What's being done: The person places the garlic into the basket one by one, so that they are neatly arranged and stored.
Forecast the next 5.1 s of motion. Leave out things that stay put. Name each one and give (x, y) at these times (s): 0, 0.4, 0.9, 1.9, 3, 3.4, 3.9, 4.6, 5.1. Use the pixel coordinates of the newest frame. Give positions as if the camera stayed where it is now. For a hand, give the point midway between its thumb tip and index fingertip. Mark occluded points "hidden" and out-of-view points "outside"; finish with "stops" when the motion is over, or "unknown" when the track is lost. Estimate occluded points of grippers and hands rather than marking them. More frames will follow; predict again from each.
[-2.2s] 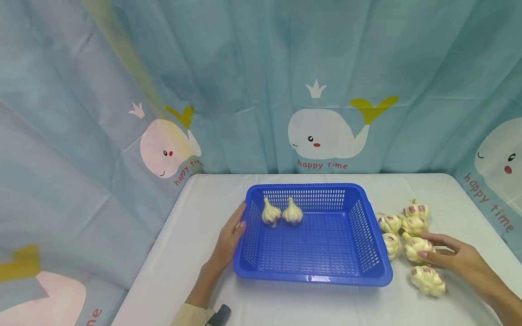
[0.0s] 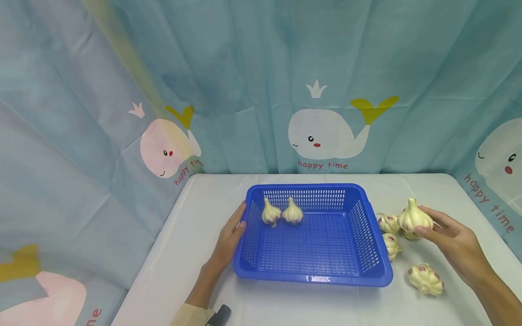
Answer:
white garlic bulb: (414, 219) (411, 210) (403, 195) (374, 173) (336, 168) (323, 172) (316, 179) (312, 192) (312, 201)
right hand: (415, 219) (412, 212) (405, 197) (377, 174) (337, 168) (322, 174) (314, 181) (309, 195) (310, 204)

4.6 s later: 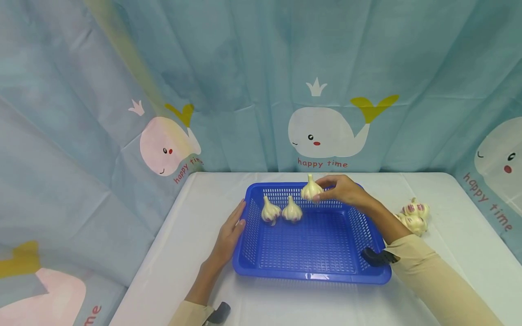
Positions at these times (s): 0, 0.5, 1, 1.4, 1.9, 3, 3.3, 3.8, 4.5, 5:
white garlic bulb: (312, 190) (311, 199) (310, 206) (309, 209) stops
right hand: (309, 193) (309, 202) (309, 209) (309, 212) (311, 215) (312, 206) (315, 201) (323, 196) (357, 201) (378, 214)

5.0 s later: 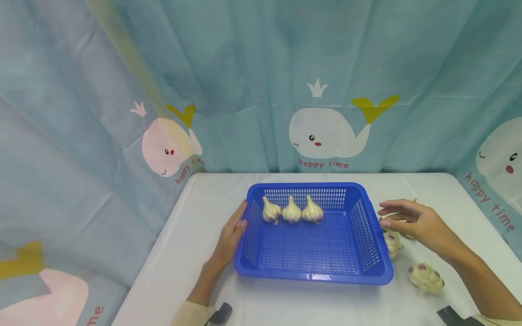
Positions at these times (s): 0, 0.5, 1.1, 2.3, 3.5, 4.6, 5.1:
white garlic bulb: (426, 278) (426, 278) (426, 278) (425, 278) (434, 257) (433, 241) (427, 231)
right hand: (380, 214) (400, 232) (420, 248) (424, 275) (422, 255) (424, 237) (422, 230)

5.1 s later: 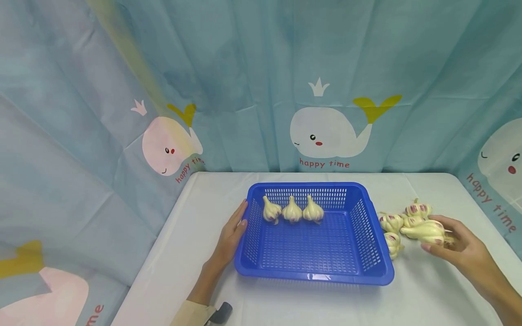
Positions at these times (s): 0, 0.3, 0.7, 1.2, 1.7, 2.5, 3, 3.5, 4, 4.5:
white garlic bulb: (428, 232) (424, 228) (418, 223) (407, 211) (397, 199) (373, 181) (363, 175) (353, 174) (342, 176) (333, 184)
right hand: (423, 231) (421, 227) (413, 219) (406, 209) (398, 198) (376, 180) (363, 174) (353, 173) (341, 175) (331, 183)

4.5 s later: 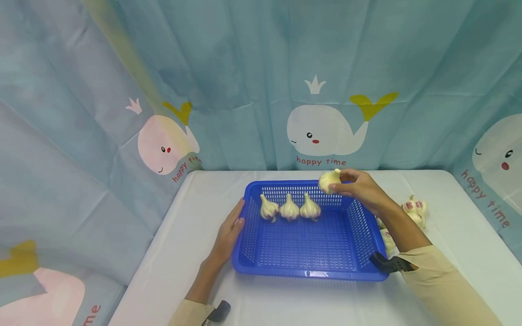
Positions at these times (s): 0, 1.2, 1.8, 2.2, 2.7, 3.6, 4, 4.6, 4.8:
white garlic bulb: (329, 182) (327, 199) (327, 204) (329, 206) stops
right hand: (328, 181) (327, 198) (327, 205) (328, 208) (326, 216) (330, 195) (344, 190) (376, 196) (383, 202)

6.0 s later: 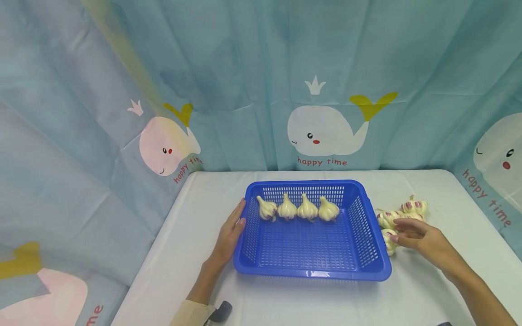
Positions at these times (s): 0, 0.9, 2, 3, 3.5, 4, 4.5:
white garlic bulb: (390, 241) (390, 240) (396, 236) (406, 220) (404, 213) (397, 206) (385, 199)
right hand: (391, 231) (385, 235) (396, 234) (403, 218) (402, 211) (397, 206) (387, 199)

